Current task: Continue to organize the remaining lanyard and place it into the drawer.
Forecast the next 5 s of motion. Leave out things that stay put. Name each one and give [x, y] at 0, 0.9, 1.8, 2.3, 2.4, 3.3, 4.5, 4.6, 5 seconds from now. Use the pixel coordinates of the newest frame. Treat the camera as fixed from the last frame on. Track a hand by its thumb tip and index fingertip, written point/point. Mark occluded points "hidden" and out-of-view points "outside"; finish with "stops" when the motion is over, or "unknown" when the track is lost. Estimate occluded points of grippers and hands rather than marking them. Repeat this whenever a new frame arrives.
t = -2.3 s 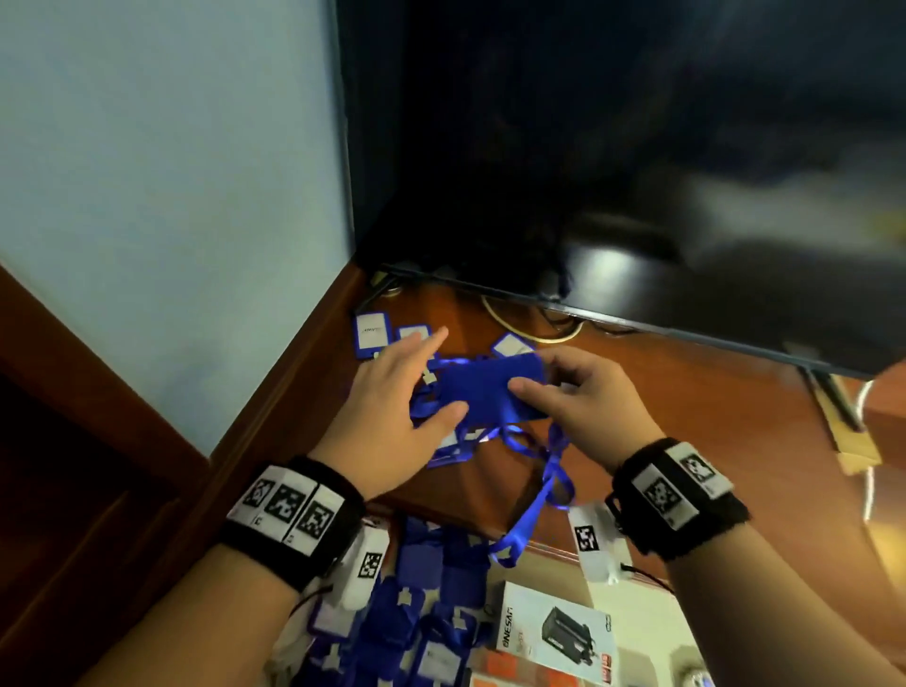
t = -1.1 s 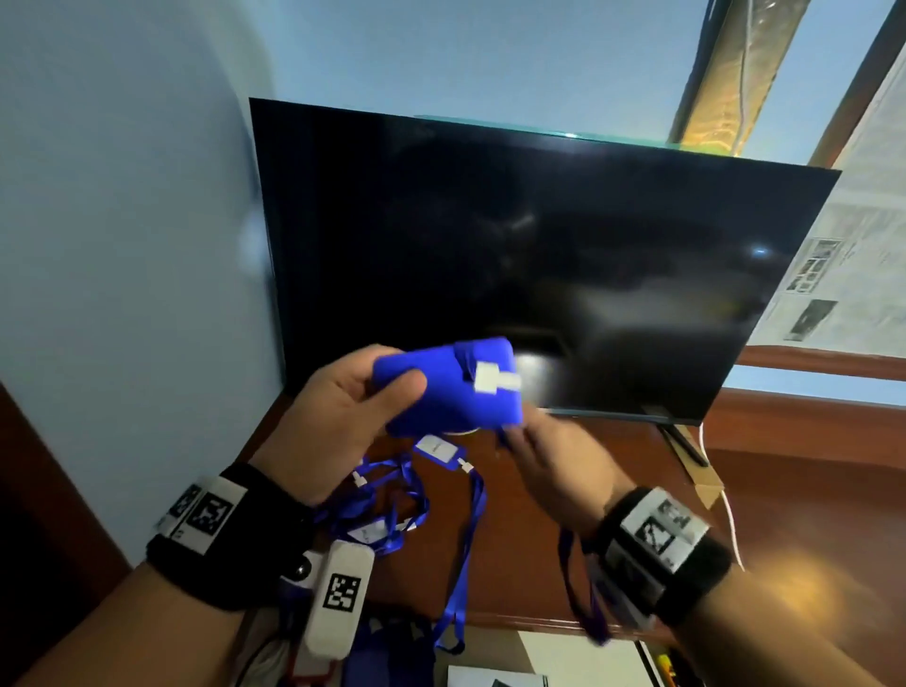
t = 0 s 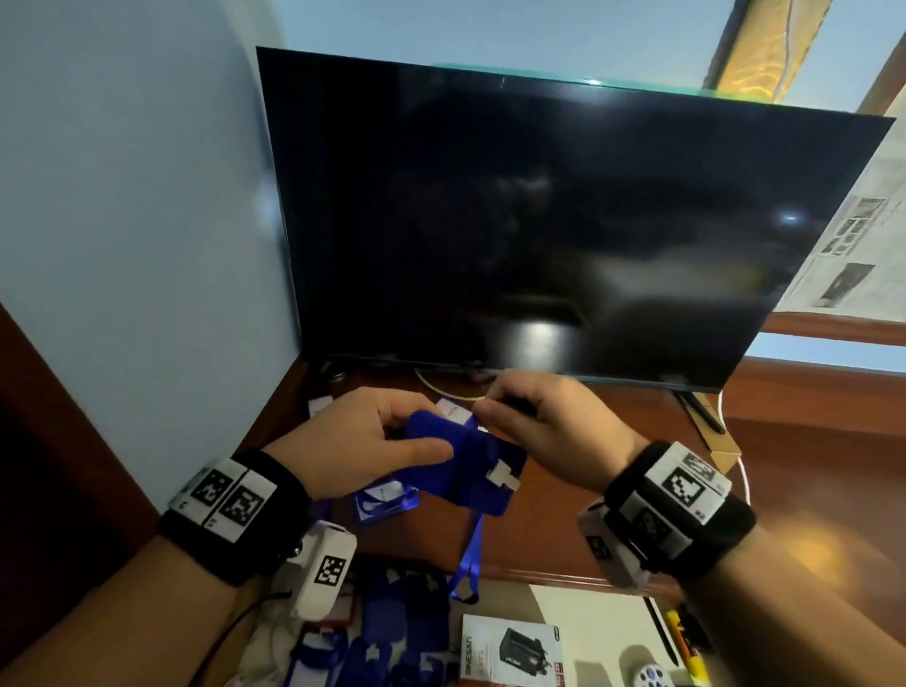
blue badge holder with lanyard: [464, 462] [377, 574] hidden hidden hidden hidden hidden hidden hidden
blue badge holder with lanyard: [358, 415] [358, 415] [358, 415] [358, 415] [358, 415] [394, 389] [517, 244] [540, 223] [537, 261]
left hand: [447, 449]/[455, 434] [372, 554]/[374, 549] [335, 592]/[330, 607] [327, 599]/[315, 620] [328, 561]/[315, 585] [395, 380]/[390, 382] [392, 229]/[462, 265] [431, 252]/[483, 298] [525, 331]/[538, 306]
right hand: [477, 408]/[484, 420] [380, 557]/[377, 572] [413, 529]/[415, 530] [384, 508]/[431, 484] [387, 511]/[431, 486] [419, 494]/[430, 489] [535, 233]/[536, 238] [558, 214]/[560, 223] [567, 239]/[558, 254]

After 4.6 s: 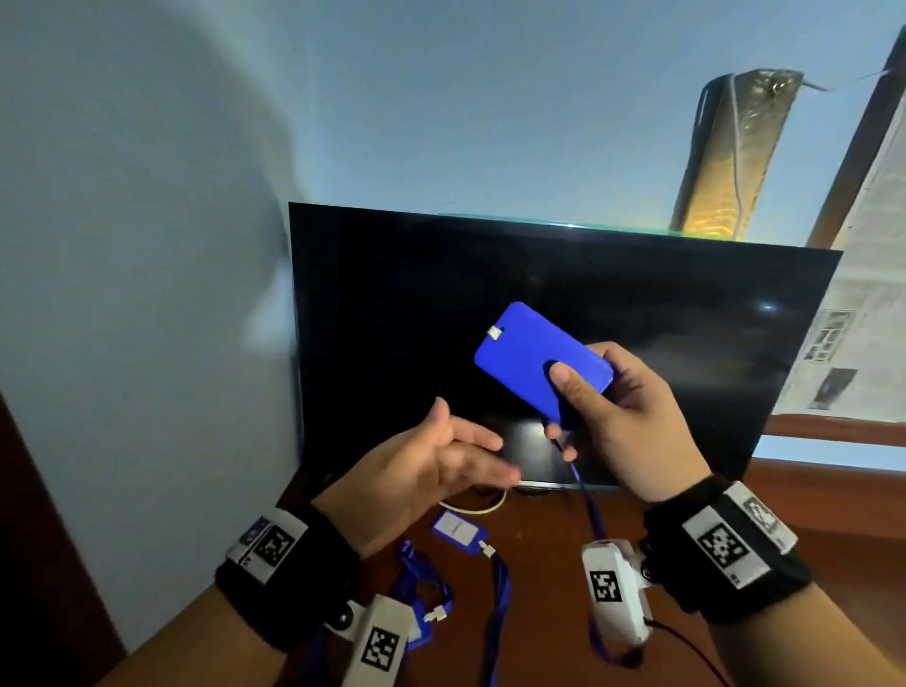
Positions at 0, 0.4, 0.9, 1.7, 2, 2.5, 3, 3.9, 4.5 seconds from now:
blue badge holder with lanyard: [541, 363] [542, 397] [497, 536] [435, 652] [461, 571] [431, 644] outside outside outside
blue badge holder with lanyard: [415, 625] [415, 625] [415, 625] [415, 625] [415, 625] [415, 625] [415, 625] [415, 625] [416, 650]
left hand: [445, 404]/[492, 441] [536, 480]/[546, 450] [519, 408]/[517, 435] [427, 567]/[422, 582] [425, 608]/[439, 611] [404, 609]/[413, 633] outside outside [377, 656]/[372, 658]
right hand: [559, 370]/[561, 374] [569, 394]/[561, 402] [519, 544]/[509, 537] [465, 667]/[452, 654] [479, 596]/[475, 593] [429, 670]/[432, 677] outside [423, 655]/[427, 615] [430, 678]/[456, 658]

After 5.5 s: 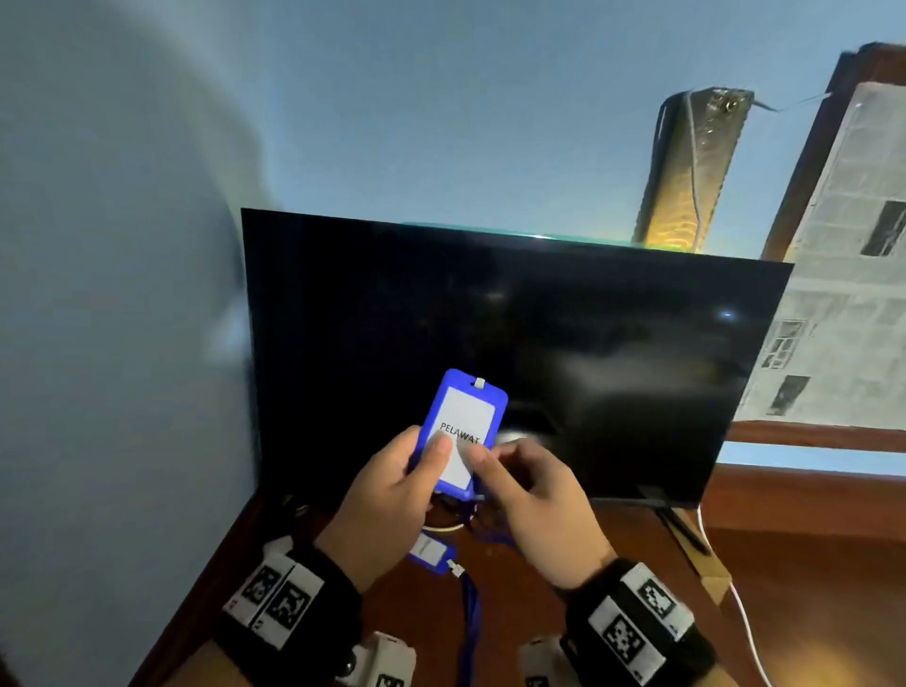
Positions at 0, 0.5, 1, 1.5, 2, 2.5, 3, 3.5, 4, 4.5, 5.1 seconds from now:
blue badge holder with lanyard: [462, 432] [492, 431] [467, 599] [486, 564] [462, 548] outside outside outside outside outside outside
blue badge holder with lanyard: [430, 551] [430, 551] [430, 551] [430, 551] [430, 551] [430, 551] [430, 551] [430, 551] [426, 559] [394, 640] [489, 585]
left hand: [445, 438]/[460, 449] [484, 515]/[492, 483] [467, 453]/[446, 475] [460, 589]/[448, 616] [417, 586]/[432, 614] outside outside outside outside [343, 651]/[329, 609] [493, 625]/[481, 616]
right hand: [472, 449]/[480, 471] [517, 417]/[515, 421] [486, 587]/[483, 584] [495, 555]/[497, 553] [479, 554]/[486, 564] outside outside [429, 571]/[453, 554] [426, 588]/[463, 556] [414, 629]/[406, 610] [501, 581]/[504, 606]

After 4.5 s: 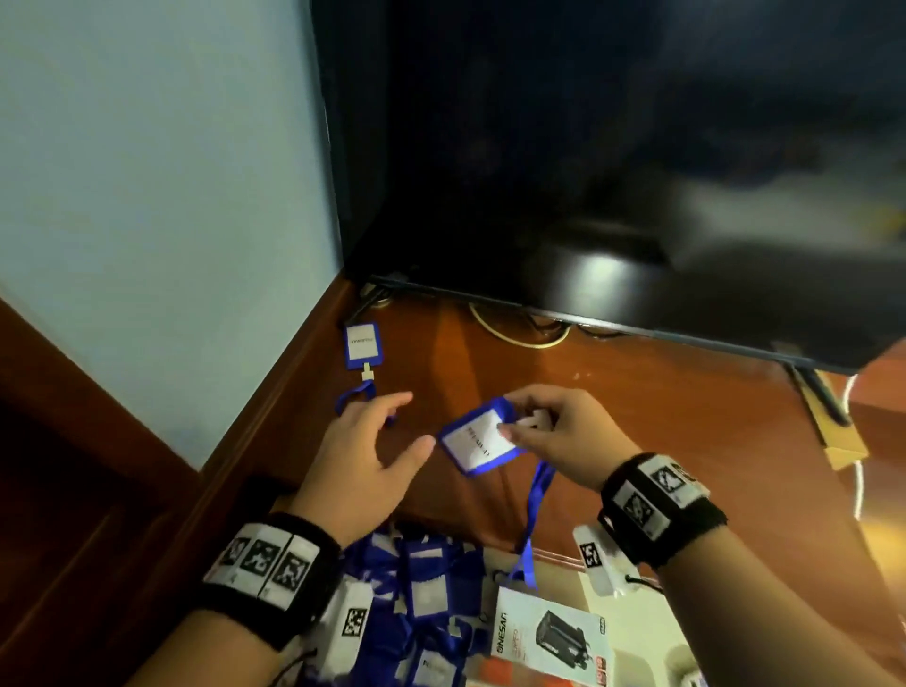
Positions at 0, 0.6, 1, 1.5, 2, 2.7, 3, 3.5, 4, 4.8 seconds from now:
blue badge holder with lanyard: [481, 438] [665, 421] [767, 427] [726, 445] [749, 351] [597, 441] [505, 512] [447, 538] [378, 589] [384, 584]
left hand: [427, 437]/[414, 396] [636, 458]/[616, 444] [656, 460]/[671, 404] [764, 353]/[696, 389] [583, 452]/[539, 509] [515, 444]/[525, 460] [475, 482]/[465, 465] [430, 519]/[418, 508] [376, 566]/[375, 554] [370, 553]/[363, 560]
right hand: [503, 432]/[497, 414] [661, 411]/[655, 440] [784, 385]/[780, 408] [681, 403]/[694, 408] [739, 375]/[746, 364] [594, 444]/[609, 452] [502, 511]/[521, 520] [454, 533]/[449, 534] [428, 549]/[445, 566] [382, 445]/[379, 442]

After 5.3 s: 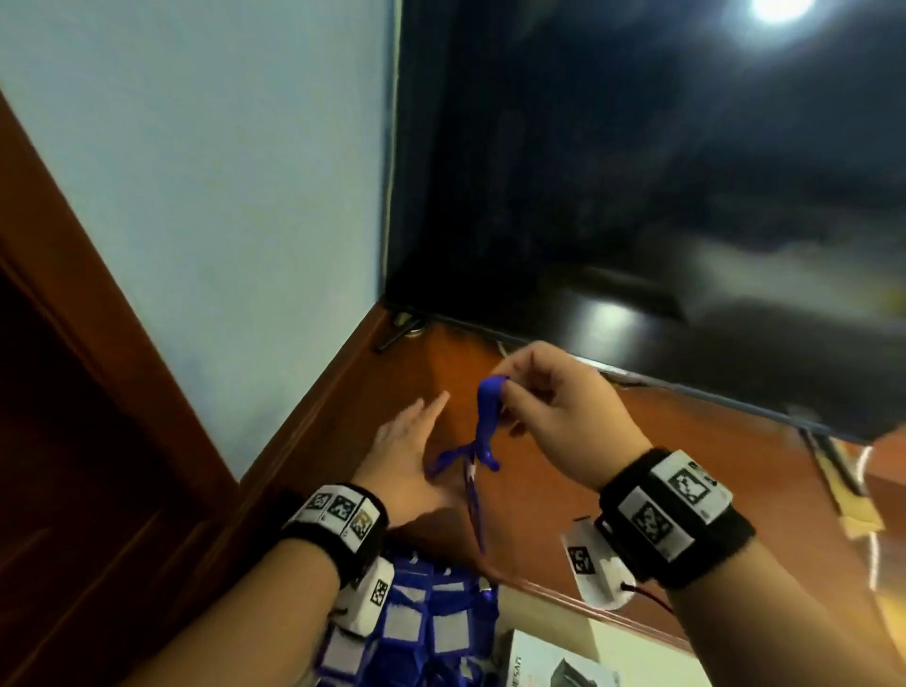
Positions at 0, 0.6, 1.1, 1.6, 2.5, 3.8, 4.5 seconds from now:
blue badge holder with lanyard: [476, 510] [704, 411] [615, 391] [609, 274] [688, 420] [596, 431] [551, 503]
left hand: [468, 497]/[454, 392] [739, 442]/[719, 392] [659, 388]/[665, 347] [677, 249]/[681, 219] [714, 415]/[730, 400] [581, 411]/[597, 388] [532, 476]/[554, 420]
right hand: [502, 387]/[496, 382] outside [818, 445]/[783, 392] [757, 384]/[740, 393] [707, 397]/[705, 425] [593, 495]/[603, 519] [590, 472]/[578, 491]

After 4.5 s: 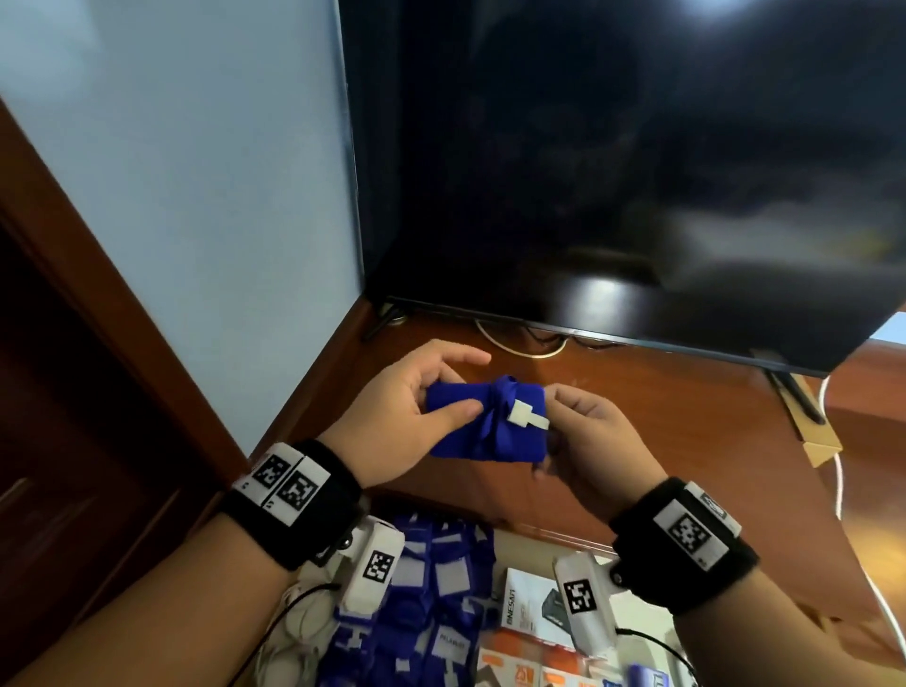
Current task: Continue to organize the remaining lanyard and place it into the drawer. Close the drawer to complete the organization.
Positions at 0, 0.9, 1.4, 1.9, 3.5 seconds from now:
blue badge holder with lanyard: [487, 421] [453, 562] [458, 590] [458, 590] hidden
wooden drawer: [517, 612] [517, 612] [517, 612] [572, 664] [572, 560]
left hand: [475, 405]/[488, 357] [446, 557]/[442, 543] [422, 602]/[422, 588] outside [358, 528]/[372, 538]
right hand: [524, 398]/[518, 416] [553, 592]/[556, 608] outside outside [690, 624]/[675, 619]

